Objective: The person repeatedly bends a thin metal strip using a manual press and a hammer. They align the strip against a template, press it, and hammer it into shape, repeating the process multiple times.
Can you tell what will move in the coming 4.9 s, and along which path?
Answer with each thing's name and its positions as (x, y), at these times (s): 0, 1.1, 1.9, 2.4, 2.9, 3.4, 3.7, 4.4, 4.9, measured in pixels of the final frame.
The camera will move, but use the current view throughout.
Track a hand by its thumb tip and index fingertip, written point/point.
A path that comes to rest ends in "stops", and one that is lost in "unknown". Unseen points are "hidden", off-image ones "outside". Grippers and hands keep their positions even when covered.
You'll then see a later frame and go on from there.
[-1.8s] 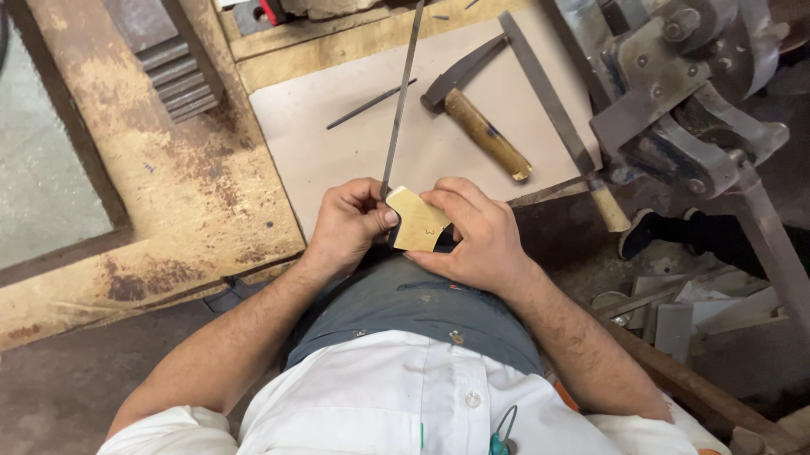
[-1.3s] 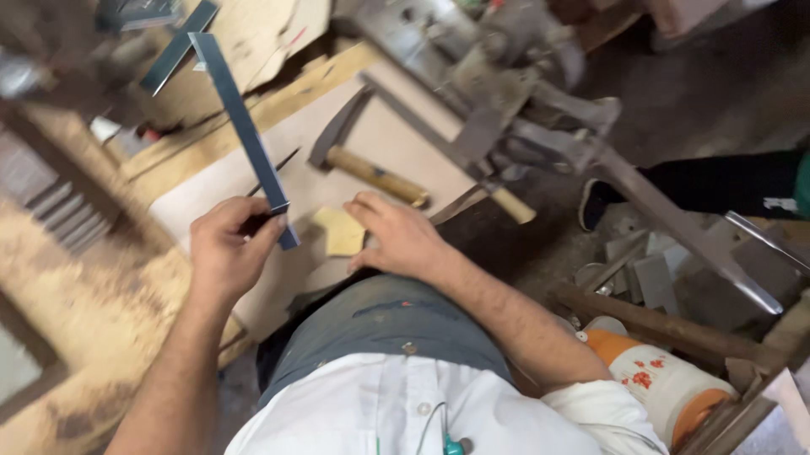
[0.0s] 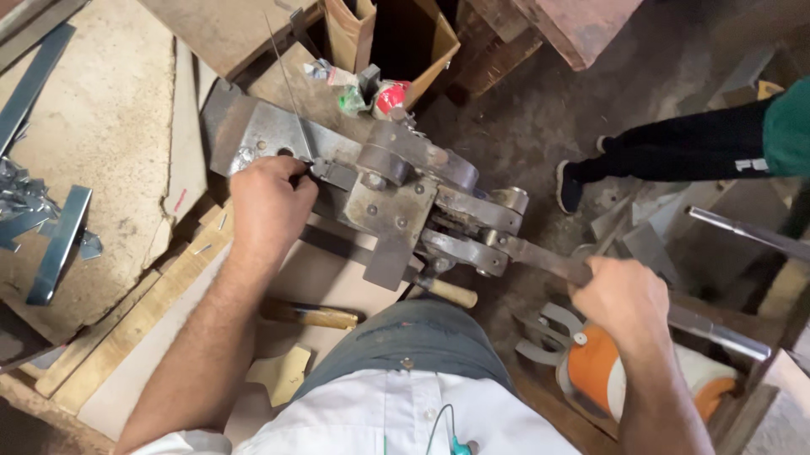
thin blue steel strip: (291, 101) (297, 112) (229, 292) (258, 325) (283, 299) (251, 326) (225, 378) (258, 292) (229, 205)
yellow shaped template: (281, 374) (281, 374) (281, 374) (292, 395) (297, 387) (302, 392) (301, 395) (266, 418) (266, 418)
long steel press lever handle: (633, 296) (632, 297) (514, 300) (514, 300) (514, 300) (514, 300) (514, 300) (514, 300) (636, 311)
left hand: (304, 176)/(303, 168) (299, 182)/(300, 168) (245, 354)/(230, 347) (277, 389)/(268, 377) (303, 362)/(294, 358) (300, 378)/(288, 374) (269, 404)/(263, 397) (276, 296)/(298, 277) (260, 198)/(281, 180)
right hand: (571, 280)/(582, 275) (574, 287)/(579, 272) (329, 400)/(307, 356) (309, 424)/(290, 369) (314, 413)/(298, 356) (318, 389)/(306, 365) (327, 395)/(304, 376) (504, 262)/(522, 230) (575, 283)/(582, 264)

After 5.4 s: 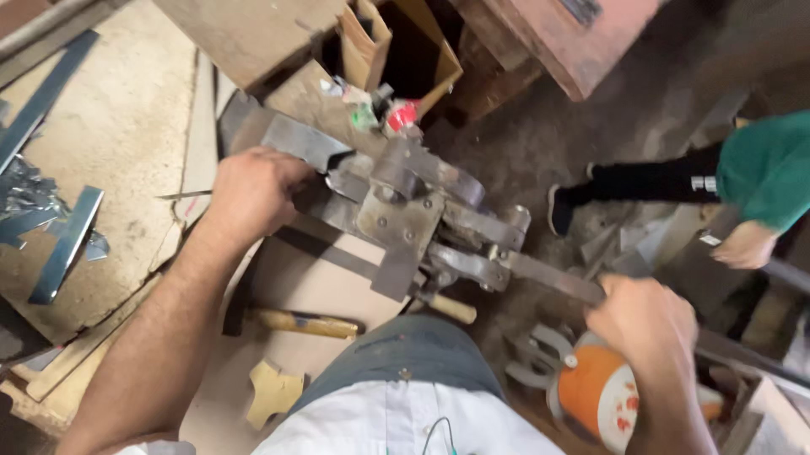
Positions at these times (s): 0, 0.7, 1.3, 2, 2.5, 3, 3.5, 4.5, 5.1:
thin blue steel strip: (259, 185) (261, 181) (257, 184) (253, 328) (254, 375) (256, 350) (286, 338) stops
yellow shaped template: (273, 392) (273, 392) (273, 392) (273, 392) (273, 392) (300, 401) (304, 396) (305, 431) (321, 420)
long steel press lever handle: (652, 316) (650, 327) (635, 315) (609, 241) stops
left hand: (290, 193)/(310, 174) (286, 186)/(304, 175) (288, 185)/(303, 176) (269, 341)/(304, 324) (298, 429)/(278, 407) (295, 384)/(284, 378) (308, 397)/(281, 389) (315, 401)/(310, 397) (309, 407)/(302, 403)
right hand: (595, 306)/(601, 292) (586, 309)/(584, 294) (583, 301)/(580, 290) (471, 315)/(481, 296) (345, 388)/(328, 353) (322, 361)/(310, 343) (335, 400)/(315, 346) (339, 431)/(311, 394) (344, 432)/(321, 388)

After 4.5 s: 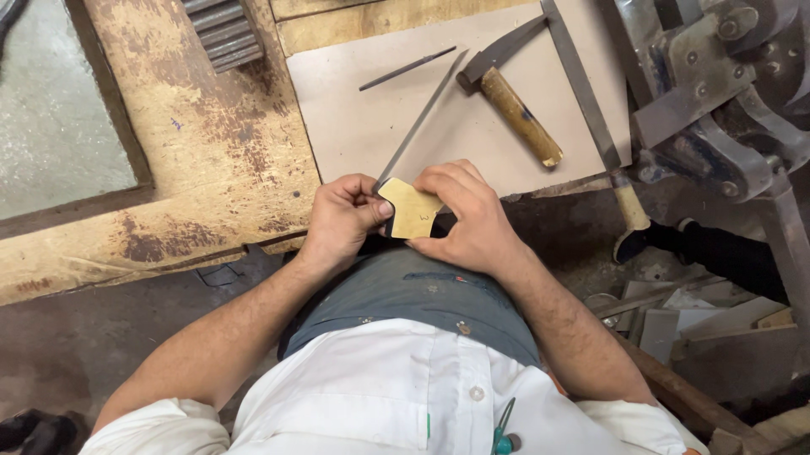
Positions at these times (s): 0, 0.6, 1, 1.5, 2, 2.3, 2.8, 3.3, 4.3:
thin blue steel strip: (411, 136) (424, 125) (533, 7) outside outside outside outside outside (471, 80)
yellow shaped template: (410, 209) (428, 211) (449, 157) (449, 157) (449, 157) (449, 157) (449, 157) (449, 157) (450, 135)
long steel press lever handle: (792, 253) (792, 253) (792, 253) (786, 303) outside outside (806, 343) (806, 268) (806, 268)
left hand: (391, 203)/(387, 197) (392, 201)/(388, 193) (480, 126)/(494, 114) outside outside outside outside (543, 44)/(546, 17) (426, 129)/(419, 120)
right hand: (412, 239)/(419, 186) (421, 242)/(440, 186) (527, 205)/(559, 174) (715, 236)/(740, 248) (749, 267)/(761, 274) (749, 287)/(760, 286) (731, 271)/(741, 272) (627, 190)/(663, 174) (431, 177)/(460, 115)

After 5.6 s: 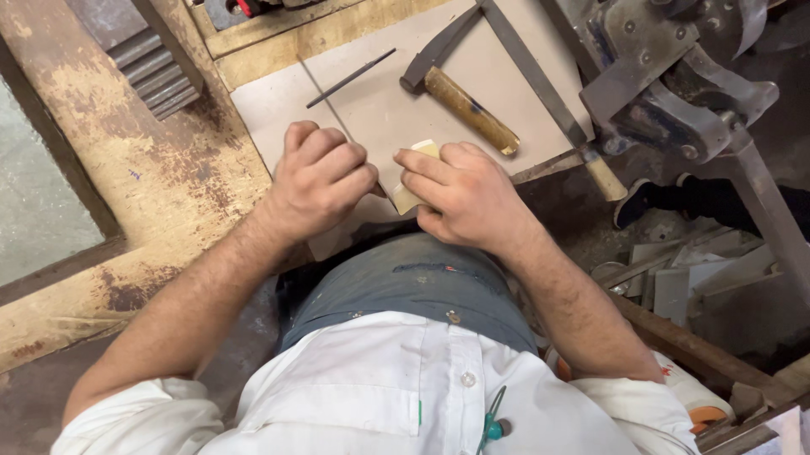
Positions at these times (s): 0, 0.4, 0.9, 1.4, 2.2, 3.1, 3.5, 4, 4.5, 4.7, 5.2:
thin blue steel strip: (347, 133) (357, 188) outside outside outside outside outside (345, 109) (384, 107) (390, 110) (399, 94)
yellow shaped template: (418, 177) (399, 150) (399, 150) (399, 150) (399, 150) (399, 150) (399, 150) (399, 150) (419, 131) (418, 143) (422, 145)
long steel press lever handle: (777, 234) (777, 234) (784, 259) outside outside (806, 275) (801, 277) outside stops
left hand: (373, 182)/(369, 169) (365, 195)/(395, 185) outside outside outside outside outside (361, 146)/(388, 143) (368, 171)/(371, 138) (386, 191)/(382, 146) (388, 177)/(390, 142)
right hand: (425, 205)/(408, 180) (459, 196)/(458, 146) (705, 207)/(748, 202) (762, 238)/(781, 237) (740, 249)/(746, 240) (737, 242)/(734, 234) (714, 224)/(734, 219) (547, 165)/(567, 154) (428, 192)/(419, 102) (422, 193)/(419, 96) (418, 180)/(414, 128)

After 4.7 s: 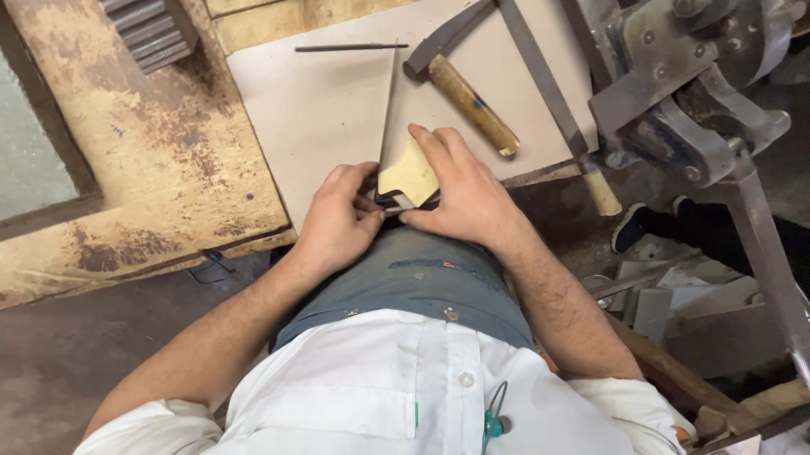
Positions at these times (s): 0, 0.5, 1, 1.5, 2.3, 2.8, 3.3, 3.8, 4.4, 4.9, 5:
thin blue steel strip: (385, 133) (396, 118) (404, 110) (412, 108) (335, 156) outside outside outside outside outside outside
yellow shaped template: (410, 174) (413, 176) (419, 181) (422, 182) (406, 163) (331, 168) stops
long steel press lever handle: (775, 259) (775, 259) (775, 259) (775, 259) (775, 259) (765, 286) (784, 325) (748, 334) (745, 340) (755, 332) (730, 316)
left hand: (373, 212)/(374, 167) (376, 197)/(382, 163) (380, 180)/(383, 165) (383, 180)/(390, 177) (352, 171)/(381, 161) outside outside outside outside outside outside
right hand: (408, 219)/(415, 125) (406, 205)/(407, 155) (404, 202)/(413, 161) (410, 200)/(417, 160) (441, 194)/(408, 149) (684, 228)/(750, 204) (718, 277)/(740, 278) (688, 288)/(710, 282) (681, 290)/(706, 282) (700, 293)/(720, 289) (688, 282)/(699, 276)

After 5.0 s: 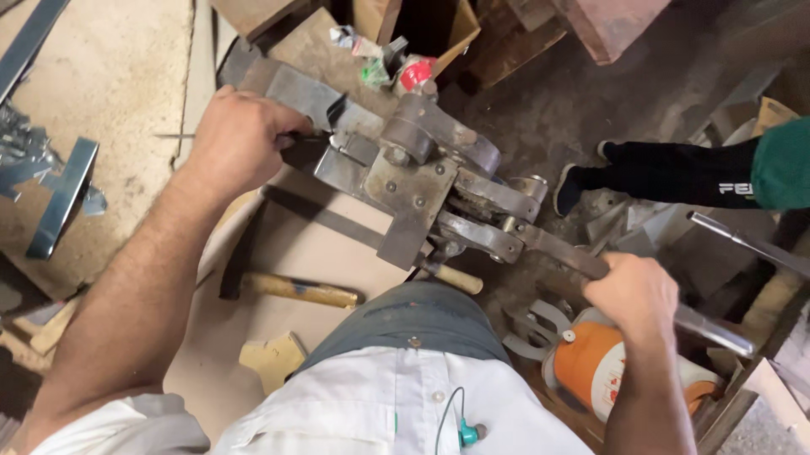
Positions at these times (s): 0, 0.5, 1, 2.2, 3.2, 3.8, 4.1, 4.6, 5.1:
thin blue steel strip: (259, 136) (259, 132) (241, 278) (293, 297) (335, 273) (322, 258) (376, 214) (571, 190) (687, 200)
yellow shaped template: (273, 360) (273, 360) (273, 360) (343, 343) (370, 329) (335, 296) (378, 266) (547, 227) (670, 234)
wooden-handled hammer: (281, 287) (281, 287) (281, 287) (281, 287) (281, 287) (360, 269) (390, 283) (500, 321) outside
long steel press lever handle: (635, 291) (639, 294) (632, 285) (646, 226) stops
left hand: (282, 141)/(305, 134) (276, 140)/(304, 135) (268, 296)/(287, 287) (328, 361)/(316, 331) (341, 344)/(326, 315) (344, 328)/(284, 277) (365, 283)/(317, 208) (546, 243)/(532, 169) (662, 247)/(661, 190)
right hand: (592, 282)/(599, 270) (591, 280)/(592, 267) (519, 276)/(537, 249) (354, 360)/(326, 336) (368, 345)/(360, 306) (376, 294)/(381, 249) (391, 298)/(386, 270) (479, 340)/(489, 305) (685, 358)/(746, 344)

